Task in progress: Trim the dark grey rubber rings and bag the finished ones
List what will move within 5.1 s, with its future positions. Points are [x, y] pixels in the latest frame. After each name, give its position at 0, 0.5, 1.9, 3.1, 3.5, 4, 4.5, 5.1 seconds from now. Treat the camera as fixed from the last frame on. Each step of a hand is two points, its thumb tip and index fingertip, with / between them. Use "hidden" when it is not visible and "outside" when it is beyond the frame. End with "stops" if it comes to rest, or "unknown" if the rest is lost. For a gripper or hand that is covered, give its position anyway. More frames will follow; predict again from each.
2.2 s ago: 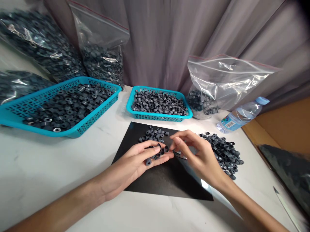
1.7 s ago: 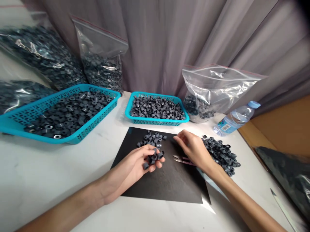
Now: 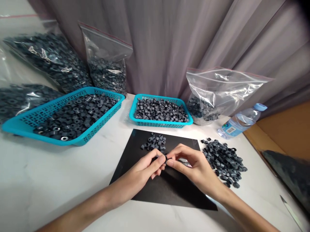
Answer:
handful of dark grey rubber rings: [155, 160] [158, 171] [153, 178] [152, 174] [151, 171] [151, 164] [155, 174] [154, 174]
dark grey rubber ring: hidden hidden hidden [170, 151] [172, 151] [172, 163] [168, 164] hidden
left hand: [166, 154]/[167, 167] [163, 152]/[168, 162] [162, 157]/[174, 174] [164, 157]/[169, 160] [165, 158]/[170, 156] [162, 157]/[166, 153] [163, 159]/[168, 159] [164, 160]/[169, 159]
right hand: [169, 162]/[167, 161] [169, 165]/[166, 165] [168, 168]/[162, 160] [173, 153]/[170, 154] [177, 153]/[174, 155] [174, 163]/[173, 165] [175, 168]/[166, 169] [177, 172]/[163, 173]

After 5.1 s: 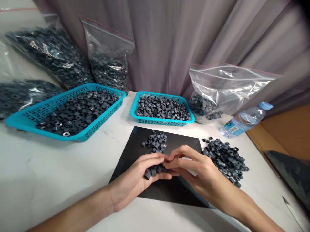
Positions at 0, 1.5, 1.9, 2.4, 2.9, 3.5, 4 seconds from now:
handful of dark grey rubber rings: [154, 171] [154, 167] [155, 166] [156, 166] [154, 162] [152, 162] [150, 163]
dark grey rubber ring: hidden [148, 217] [148, 217] [148, 217] [148, 217] [167, 160] hidden
left hand: [164, 158]/[170, 157] [162, 154]/[171, 156] [161, 154]/[166, 153] [163, 154]/[166, 154] [158, 152]/[164, 154] [156, 152]/[161, 153] [159, 151]/[164, 158]
right hand: [177, 169]/[163, 170] [174, 156]/[168, 153] [172, 156]/[164, 151] [170, 159]/[166, 157] [173, 182]/[160, 180] [169, 165]/[164, 159] [169, 159]/[166, 155]

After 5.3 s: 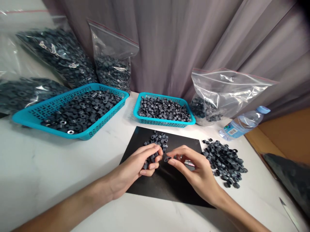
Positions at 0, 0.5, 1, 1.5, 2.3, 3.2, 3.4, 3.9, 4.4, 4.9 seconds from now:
handful of dark grey rubber rings: [151, 160] [153, 165] [154, 165] [155, 165] [143, 149] [156, 171] [156, 171] [158, 171] [156, 167] [157, 164]
left hand: [161, 147]/[163, 157] [166, 150]/[166, 161] [170, 156]/[167, 171] [165, 148]/[164, 164] [155, 136]/[148, 149] [165, 153]/[165, 168] [164, 156]/[167, 165] [167, 155]/[167, 161] [165, 150]/[165, 166] [168, 149]/[164, 166]
right hand: [171, 163]/[168, 159] [173, 162]/[168, 158] [176, 158]/[172, 155] [171, 161]/[167, 160] [160, 170]/[157, 165] [167, 163]/[162, 162] [165, 165]/[160, 165] [170, 170]/[164, 172] [178, 154]/[172, 152] [168, 160]/[164, 155]

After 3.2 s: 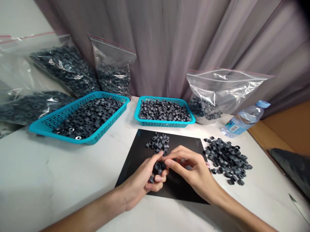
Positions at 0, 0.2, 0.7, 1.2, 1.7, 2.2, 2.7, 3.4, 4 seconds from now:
handful of dark grey rubber rings: [157, 170] [158, 170] [160, 170] [157, 166] [158, 164] [161, 164] [158, 159] [154, 162] [150, 160]
left hand: [166, 152]/[166, 167] [165, 155]/[168, 164] [167, 155]/[168, 160] [166, 150]/[166, 165] [168, 149]/[164, 165] [167, 148]/[168, 165] [164, 144]/[166, 159] [159, 146]/[163, 159] [155, 145]/[158, 154]
right hand: [167, 161]/[163, 161] [166, 164]/[161, 164] [170, 168]/[165, 171] [177, 153]/[171, 152] [169, 160]/[165, 155] [166, 160]/[162, 159] [174, 156]/[172, 151] [156, 169]/[153, 164] [167, 149]/[165, 145]

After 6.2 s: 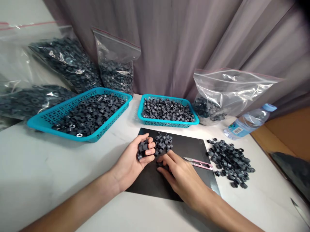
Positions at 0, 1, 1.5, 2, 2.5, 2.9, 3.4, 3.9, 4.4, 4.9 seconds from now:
handful of dark grey rubber rings: [142, 149] [156, 161] [155, 162] [157, 153] [161, 158] [160, 157] [160, 158] stops
left hand: [151, 136]/[149, 142] [170, 146]/[168, 157] [168, 144]/[166, 155] [173, 150]/[168, 159] [171, 146]/[170, 159] [173, 148]/[171, 160] [173, 147]/[170, 159] [170, 145]/[168, 159] [172, 146]/[170, 161] [173, 147]/[172, 159]
right hand: [161, 169]/[159, 165] [171, 153]/[170, 149] [179, 142]/[175, 146] [176, 152]/[172, 152] [176, 153]/[173, 147] [175, 153]/[173, 147] [179, 156]/[171, 151] [175, 153]/[173, 153] stops

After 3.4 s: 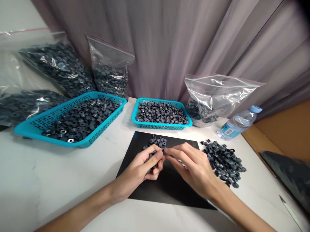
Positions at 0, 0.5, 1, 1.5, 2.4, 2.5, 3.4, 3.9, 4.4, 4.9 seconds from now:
handful of dark grey rubber rings: [152, 162] [150, 164] [151, 165] [151, 164] [152, 157] [152, 157] [152, 161] [153, 167] [152, 169] [153, 165]
dark grey rubber ring: [164, 152] [164, 153] [166, 154] [165, 152] [166, 153] [166, 152] [167, 156] [168, 158] stops
left hand: [165, 151]/[162, 163] [163, 149]/[161, 163] [164, 150]/[162, 165] [165, 151]/[164, 163] [166, 153]/[166, 159] [166, 153]/[166, 160] [169, 158]/[165, 167] [167, 156]/[165, 171] [166, 155]/[165, 170] [167, 161]/[166, 173]
right hand: [172, 159]/[163, 155] [167, 157]/[166, 157] [167, 158]/[168, 157] [169, 158]/[167, 157] [168, 158]/[167, 155] [169, 158]/[167, 155] [170, 155]/[169, 164] [170, 156]/[168, 164] [171, 156]/[169, 164] [172, 159]/[171, 165]

